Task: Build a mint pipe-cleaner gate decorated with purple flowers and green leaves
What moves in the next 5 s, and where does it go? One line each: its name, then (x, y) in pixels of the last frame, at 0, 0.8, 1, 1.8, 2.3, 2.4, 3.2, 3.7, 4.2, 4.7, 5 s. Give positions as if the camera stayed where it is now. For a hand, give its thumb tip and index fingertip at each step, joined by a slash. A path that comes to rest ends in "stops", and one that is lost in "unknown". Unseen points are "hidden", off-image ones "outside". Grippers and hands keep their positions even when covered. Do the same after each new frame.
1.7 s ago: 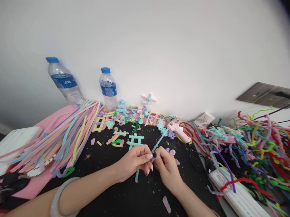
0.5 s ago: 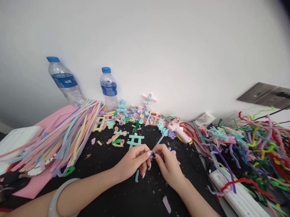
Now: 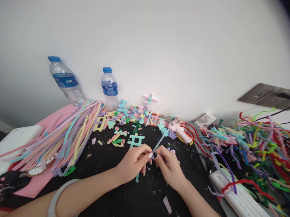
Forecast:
long dark purple pipe cleaner: (227, 165) (227, 165) (227, 165) (227, 165) (227, 165) (227, 165) (221, 154) (206, 116) (179, 121) (151, 135) (148, 125)
short wavy lavender pipe cleaner: hidden hidden hidden hidden hidden hidden hidden hidden (182, 111) (183, 105) hidden
long red pipe cleaner: (246, 180) (246, 180) (246, 180) (246, 180) (246, 180) (246, 180) (240, 175) (236, 172) (190, 173) stops
left hand: (153, 153)/(153, 159) (154, 155)/(152, 161) (154, 155)/(151, 164) (154, 157)/(151, 167) (150, 146)/(147, 154) (151, 148)/(149, 154) (119, 121)/(114, 126) (97, 116)/(95, 119) (143, 124)/(143, 114) (152, 111)/(150, 118) (133, 100)/(135, 104)
right hand: (155, 153)/(156, 162) (156, 152)/(158, 162) (155, 153)/(157, 163) (156, 154)/(159, 163) (154, 157)/(158, 166) (152, 158)/(156, 168) (214, 156)/(216, 148) (240, 137)/(243, 129) (190, 112)/(187, 108) (197, 106)/(194, 102) (185, 113)/(186, 110)

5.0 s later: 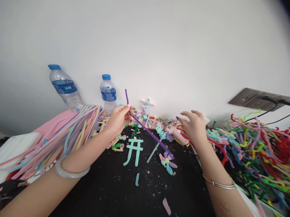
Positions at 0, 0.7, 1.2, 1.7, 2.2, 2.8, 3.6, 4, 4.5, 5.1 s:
long dark purple pipe cleaner: (146, 129) (169, 144) (162, 151) (157, 148) (155, 148) (162, 142) (160, 147) (161, 154) (161, 154) (163, 150)
left hand: (131, 106)/(133, 109) (136, 128)/(138, 133) (135, 138)/(135, 141) (139, 147)/(133, 158) (143, 157)/(136, 165) (138, 138)/(139, 134) (143, 156)/(143, 147) (142, 151)/(143, 152) (141, 150)/(138, 150) (137, 144)/(136, 149)
right hand: (181, 117)/(181, 114) (149, 141)/(150, 141) (146, 155)/(147, 153) (147, 153)/(147, 152) (146, 153)/(145, 154) (154, 144)/(154, 144) (149, 149)/(150, 151) (145, 155)/(148, 156) (145, 154)/(148, 158) (150, 148)/(152, 153)

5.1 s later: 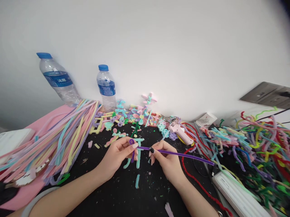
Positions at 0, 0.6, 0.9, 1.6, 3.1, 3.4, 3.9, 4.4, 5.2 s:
long dark purple pipe cleaner: (168, 153) (175, 161) (173, 156) (154, 134) (147, 157) (145, 157) (145, 157) (143, 159) (146, 160)
left hand: (138, 143)/(137, 149) (143, 150)/(143, 153) (143, 153)/(142, 152) (139, 146)/(136, 148) (144, 153)/(142, 156) (144, 152)/(143, 156) (143, 150)/(142, 154) (144, 154)/(143, 153) (145, 156)/(145, 157)
right hand: (152, 148)/(155, 154) (146, 155)/(148, 159) (147, 153)/(149, 158) (147, 163)/(144, 157) (151, 158)/(147, 159) (150, 158)/(147, 159) (150, 156)/(148, 160) (148, 160)/(145, 163) (152, 153)/(154, 161)

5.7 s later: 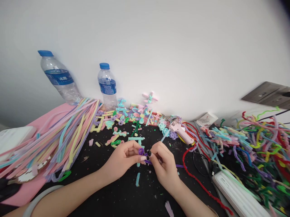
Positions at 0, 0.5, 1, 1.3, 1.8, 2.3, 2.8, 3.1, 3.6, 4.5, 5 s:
long dark purple pipe cleaner: (147, 160) (148, 160) (149, 163) (149, 164) (150, 163) (149, 164) (147, 162) (152, 166) (149, 166) (148, 160) (157, 135)
left hand: (147, 158)/(142, 155) (145, 150)/(141, 149) (144, 151)/(143, 156) (143, 152)/(142, 159) (146, 155)/(146, 158) (147, 157)/(141, 165) (147, 157)/(143, 166) (147, 158)/(143, 166) (148, 160)/(144, 168) (147, 157)/(145, 163) (138, 141)/(140, 143)
right hand: (151, 153)/(153, 162) (152, 150)/(152, 160) (151, 149)/(152, 160) (152, 150)/(153, 161) (152, 150)/(154, 160) (150, 152)/(150, 159) (151, 155)/(149, 160) (153, 149)/(151, 158) (149, 153)/(152, 164) (149, 153)/(152, 163) (155, 148)/(151, 141)

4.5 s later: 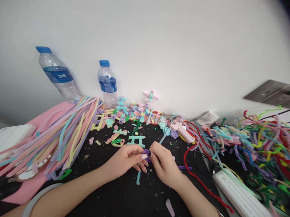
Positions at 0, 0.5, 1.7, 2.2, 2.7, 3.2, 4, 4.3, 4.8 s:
long dark purple pipe cleaner: (149, 159) (158, 134) (168, 140) (168, 137) (168, 138) (164, 140) (162, 142) (167, 142) (166, 142)
mint pipe-cleaner gate: (136, 141) (136, 141) (136, 141) (136, 141) (134, 150) (142, 161) (142, 161) (141, 165) (141, 165)
left hand: (148, 156)/(146, 162) (138, 139)/(141, 141) (136, 136)/(145, 144) (132, 134)/(135, 129) (134, 139)/(132, 138) (142, 147)/(143, 143) (143, 146)/(142, 144) (139, 143)/(140, 137) (138, 144)/(137, 151)
right hand: (150, 152)/(153, 162) (156, 147)/(152, 139) (157, 144)/(154, 145) (160, 139)/(157, 137) (159, 140)/(157, 140) (155, 144)/(154, 145) (153, 146)/(151, 143) (158, 142)/(156, 143) (158, 146)/(154, 140)

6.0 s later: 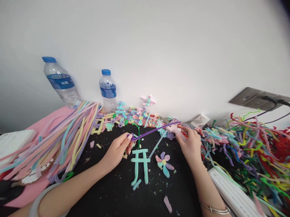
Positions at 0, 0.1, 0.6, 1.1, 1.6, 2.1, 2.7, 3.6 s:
long dark purple pipe cleaner: (153, 131) (156, 132) (173, 148) (152, 127) (147, 121) stops
pink glue gun: (176, 130) (176, 130) (176, 130) (176, 130) (173, 129) (168, 129) stops
left hand: (132, 136)/(131, 146) (134, 138)/(133, 149) (142, 152)/(142, 157) (136, 143)/(137, 148) (133, 139)/(135, 142) stops
right hand: (178, 135)/(181, 128) (172, 139)/(171, 134) (154, 150)/(154, 158) (168, 139)/(164, 140) (179, 136)/(179, 130) (197, 131)/(193, 129) (183, 137)/(182, 132) unknown

